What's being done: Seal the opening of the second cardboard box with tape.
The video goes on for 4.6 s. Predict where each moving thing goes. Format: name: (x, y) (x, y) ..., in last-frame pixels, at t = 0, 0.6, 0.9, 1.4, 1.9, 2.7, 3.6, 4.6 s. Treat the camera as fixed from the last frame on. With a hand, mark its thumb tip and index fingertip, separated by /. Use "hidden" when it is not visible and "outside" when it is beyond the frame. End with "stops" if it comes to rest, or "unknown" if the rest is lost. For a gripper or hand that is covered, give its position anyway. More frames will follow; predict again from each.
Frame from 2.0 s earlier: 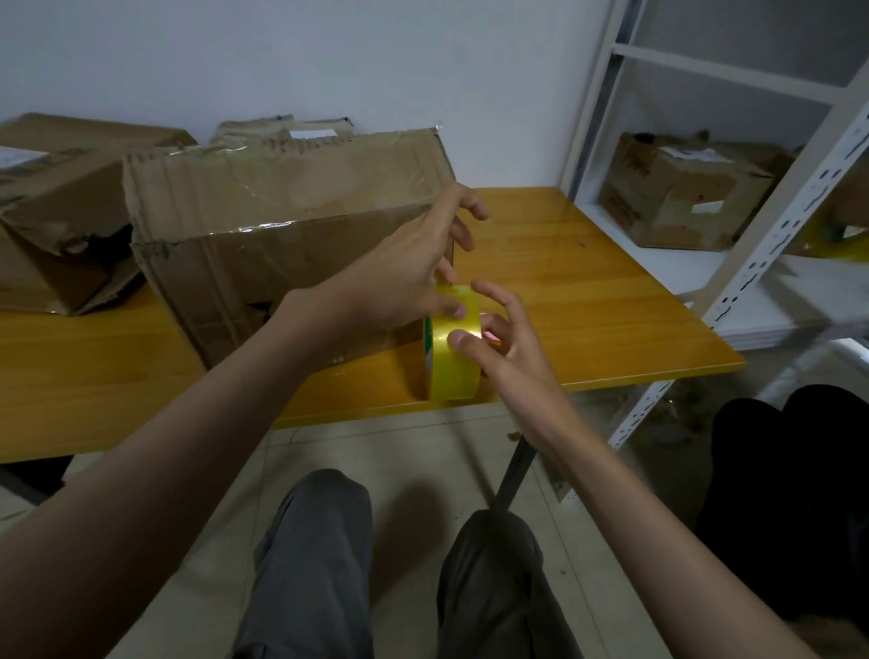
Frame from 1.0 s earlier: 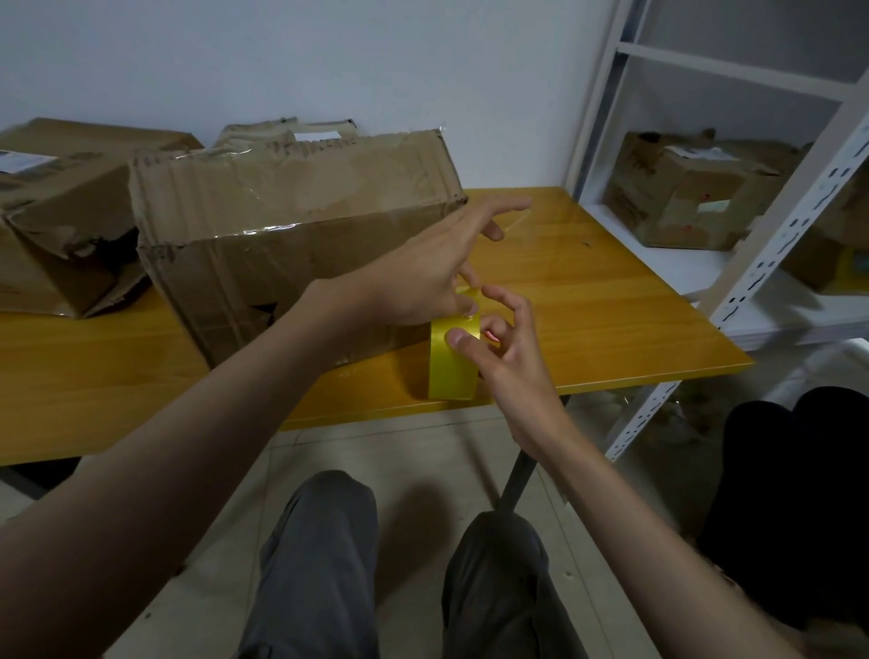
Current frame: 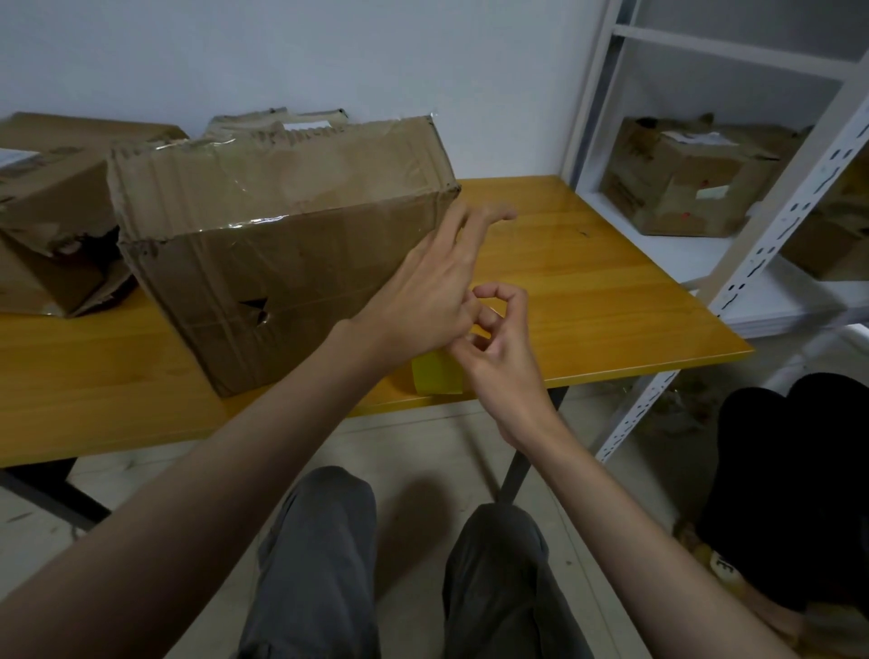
yellow tape roll: (441, 351) (443, 353) (442, 353) (438, 353) (434, 353) (434, 355) (434, 358) (459, 347)
left hand: (463, 292)/(509, 215) (464, 293)/(507, 225) (462, 292)/(504, 222) (459, 289)/(502, 229) (453, 290)/(494, 229) (466, 291)/(488, 240) (458, 294)/(488, 246) (468, 267)/(460, 221)
right hand: (438, 332)/(471, 297) (446, 331)/(476, 305) (445, 332)/(477, 303) (441, 335)/(472, 300) (431, 333)/(465, 300) (431, 334)/(467, 305) (433, 338)/(466, 307) (458, 336)/(464, 276)

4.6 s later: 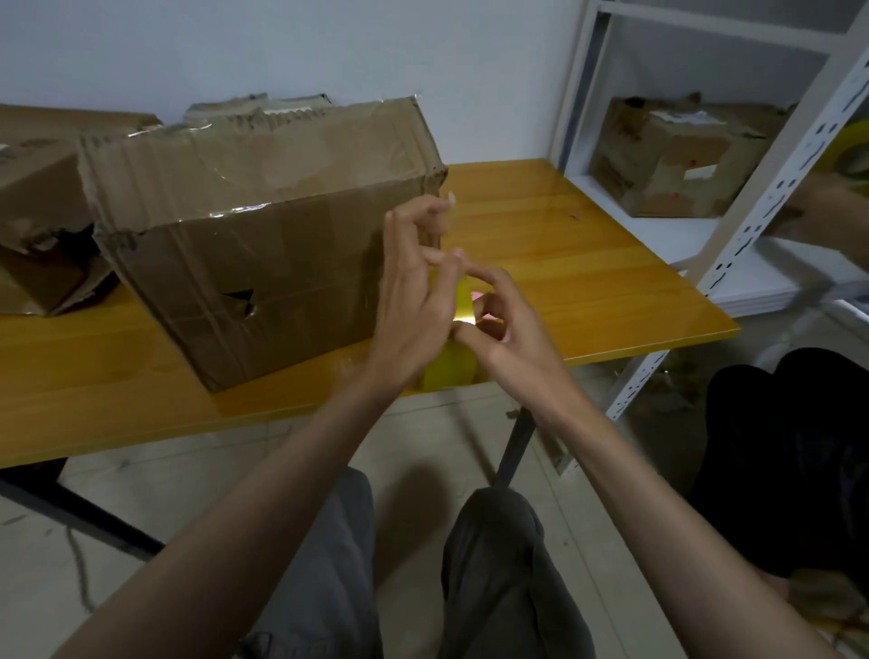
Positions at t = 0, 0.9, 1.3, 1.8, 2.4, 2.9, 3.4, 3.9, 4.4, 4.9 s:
yellow tape roll: (449, 333) hidden hidden (461, 330) (463, 331) (464, 330) (462, 330) (467, 322) (474, 329) (476, 328)
small piece of clear tape: (447, 201) (428, 216) (425, 215) (426, 214) (423, 216) (427, 213) (432, 210) (433, 214) (435, 220) (429, 226)
left hand: (456, 251)/(447, 204) (420, 250)/(416, 213) (421, 245)/(415, 207) (418, 248)/(414, 210) (421, 243)/(419, 206) (419, 239)/(417, 205) (414, 228)/(421, 200) (419, 223)/(426, 204) (415, 240)/(423, 215) (420, 241)/(421, 215)
right hand: (449, 322)/(453, 261) (448, 268)/(454, 281) (452, 263)/(453, 276) (462, 267)/(454, 262) (476, 275)/(461, 275) (445, 273)/(443, 249) (465, 275)/(462, 282) (491, 278)/(486, 282) (458, 274)/(464, 266) (451, 275)/(463, 215)

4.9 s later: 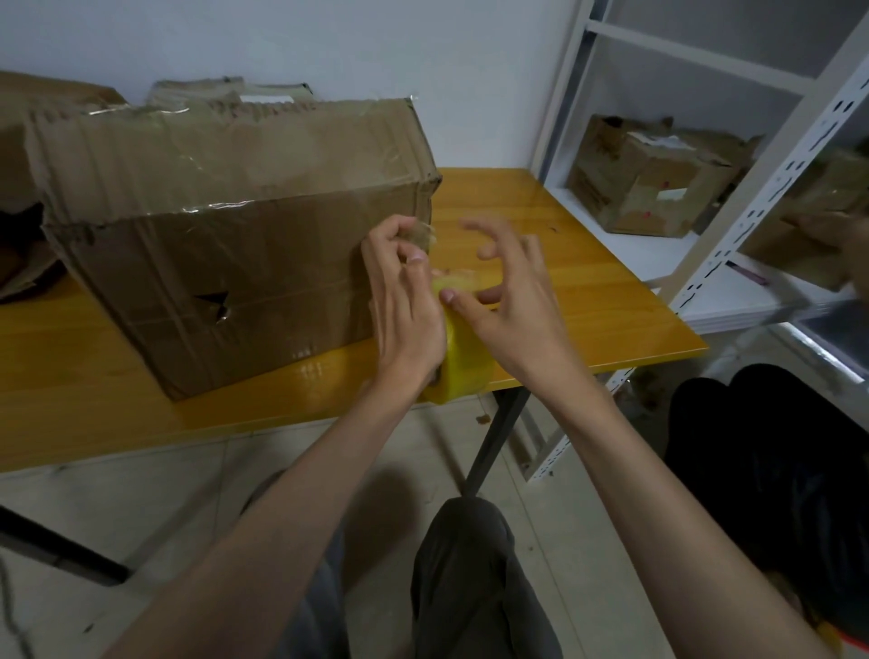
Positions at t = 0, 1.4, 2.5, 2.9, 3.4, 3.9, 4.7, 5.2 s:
brown cardboard box: (239, 238) (239, 238) (239, 238) (239, 238) (239, 238) (239, 238) (229, 236) (218, 241)
yellow tape roll: (462, 340) (549, 313) stops
small piece of clear tape: (422, 235) (424, 192) (194, 318) (220, 324) (218, 320) (207, 312) (196, 303) (186, 304)
left hand: (413, 251)/(414, 223) (409, 199)/(418, 187) (185, 275)/(157, 276) (206, 292)/(159, 289) (200, 274)/(157, 284) (192, 275)/(156, 278) (186, 304)/(148, 280) (156, 266)/(45, 175)
right hand: (442, 287)/(458, 226) (484, 248)/(493, 201) (219, 345)/(223, 332) (216, 351)/(216, 344) (215, 345)/(216, 335) (213, 330)/(244, 348) (204, 326)/(238, 344) (200, 319)/(243, 343)

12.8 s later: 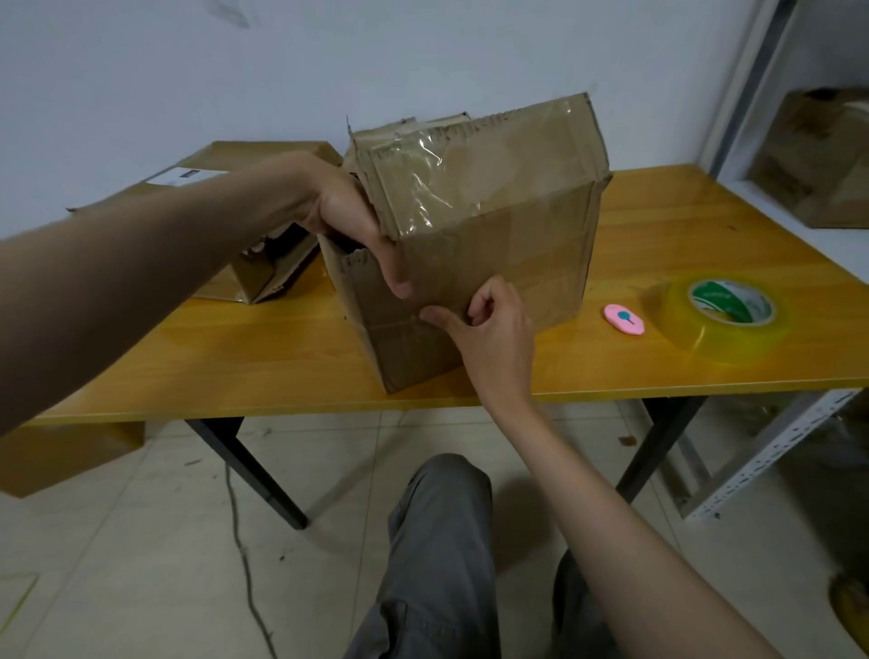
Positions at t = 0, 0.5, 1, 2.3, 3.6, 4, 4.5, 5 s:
brown cardboard box: hidden hidden (467, 244) (457, 267) (426, 277) (422, 275) (456, 268) (482, 257)
yellow tape roll: (722, 317) (722, 317) (722, 317) (722, 317) (682, 212) (610, 144) (558, 130) (541, 194)
right hand: (423, 309)/(476, 318) (434, 314)/(477, 322) (480, 274)/(508, 271) (579, 167)/(576, 166) (664, 235)/(676, 222) (586, 198)/(600, 179) (541, 179)/(559, 157) (542, 222)/(541, 204)

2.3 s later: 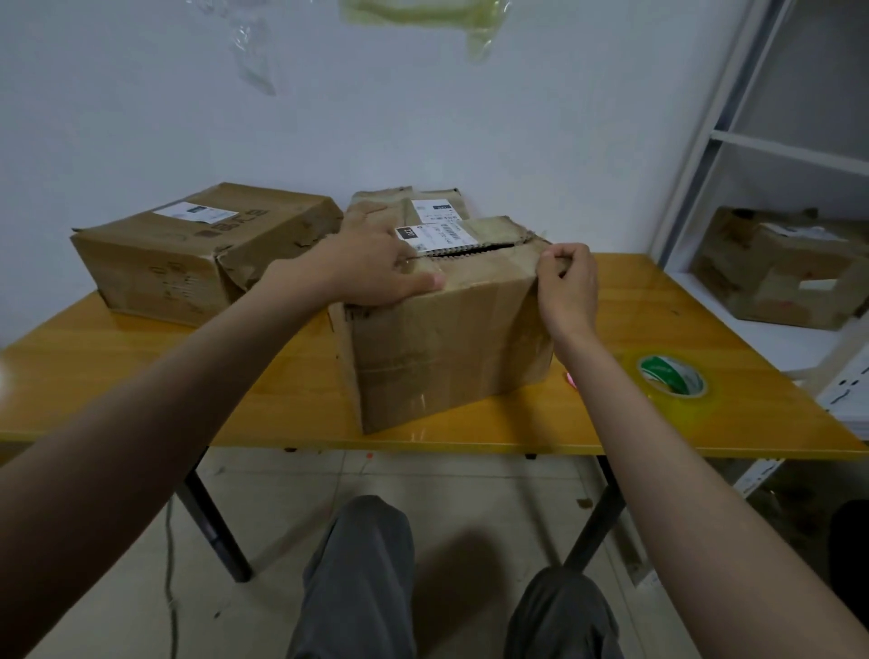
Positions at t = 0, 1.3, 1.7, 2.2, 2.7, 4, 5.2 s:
brown cardboard box: (445, 323) (417, 329) (415, 328) (446, 325) (467, 317) (479, 308) (479, 308)
yellow tape roll: (665, 387) (631, 298) (576, 246) (539, 236) (524, 279) (517, 313) (500, 370)
left hand: (445, 277)/(413, 252) (506, 305)/(474, 244) (390, 319)/(378, 230) (438, 306)/(391, 254) (446, 243)/(422, 232) (482, 182)/(494, 233) (446, 297)/(457, 279)
right hand: (551, 252)/(549, 251) (617, 315)/(627, 305) (556, 281)/(568, 267) (523, 264)/(537, 249) (522, 297)/(521, 282) (524, 317)/(513, 303) (491, 342)/(495, 355)

